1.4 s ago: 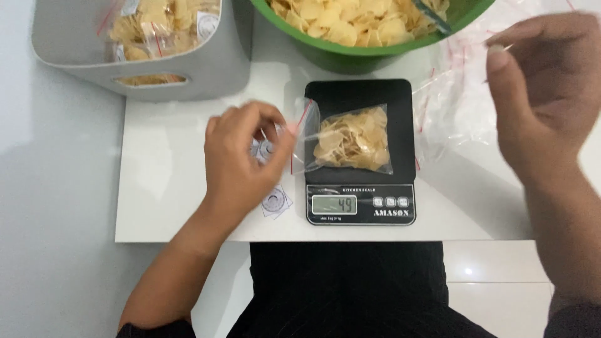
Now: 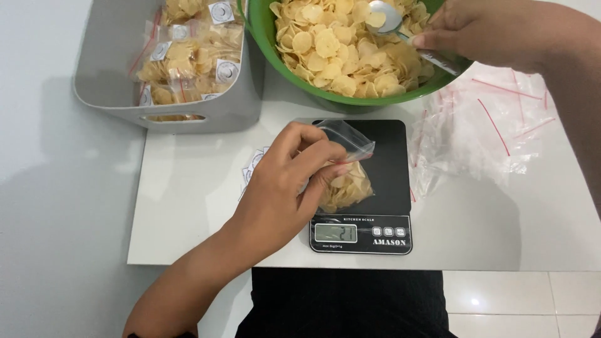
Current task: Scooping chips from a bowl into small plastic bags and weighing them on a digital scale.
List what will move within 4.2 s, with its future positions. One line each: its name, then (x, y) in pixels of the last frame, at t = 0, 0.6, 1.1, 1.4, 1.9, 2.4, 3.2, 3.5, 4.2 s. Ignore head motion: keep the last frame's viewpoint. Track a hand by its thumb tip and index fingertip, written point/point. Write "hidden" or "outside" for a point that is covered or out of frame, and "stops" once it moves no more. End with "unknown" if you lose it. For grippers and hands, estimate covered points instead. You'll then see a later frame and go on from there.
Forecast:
small clear zip bag of chips: (344, 177) (341, 169) (358, 172) (369, 187) (361, 185) (354, 183) (354, 183) (354, 183) (356, 163)
metal spoon: (413, 40) (444, 125) (433, 111) (428, 85) (414, 89) (417, 91) (414, 95) (387, 80) (387, 80)
single round yellow chip: (376, 19) (376, 93) hidden hidden hidden hidden hidden hidden hidden
left hand: (339, 164)/(343, 160) (341, 137)/(350, 140) (354, 152)/(357, 151) (371, 153)/(363, 146) (311, 136)/(311, 144) (298, 159)/(281, 130) (283, 155)/(272, 126) (317, 181)/(305, 166) (310, 163)/(304, 177)
right hand: (414, 36)/(422, 70) (476, 136)/(476, 143) (461, 145)/(496, 139) (436, 87)/(451, 93) (420, 91)/(426, 104) (420, 85)/(430, 101) (426, 79)/(424, 94) (457, 55)/(454, 83) (432, 141)/(437, 135)

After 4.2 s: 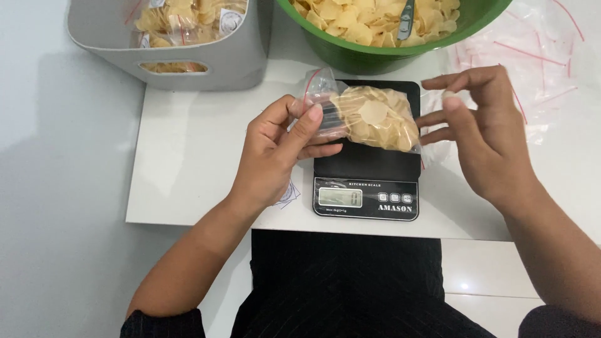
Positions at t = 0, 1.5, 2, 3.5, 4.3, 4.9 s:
small clear zip bag of chips: (368, 115) (360, 135) (360, 135) (360, 135) (382, 117) (387, 112)
white paper label with round logo: hidden hidden hidden (362, 127) (438, 42) (417, 70)
left hand: (319, 115)/(311, 131) (268, 110)/(272, 118) (274, 115)/(274, 115) (353, 149)/(326, 64) (393, 78)/(387, 82) (398, 75)/(401, 96)
right hand: (449, 97)/(455, 91) (466, 83)/(478, 82) (469, 87)/(482, 83) (368, 120)/(374, 115) (466, 39)/(473, 33) (436, 61)/(443, 48)

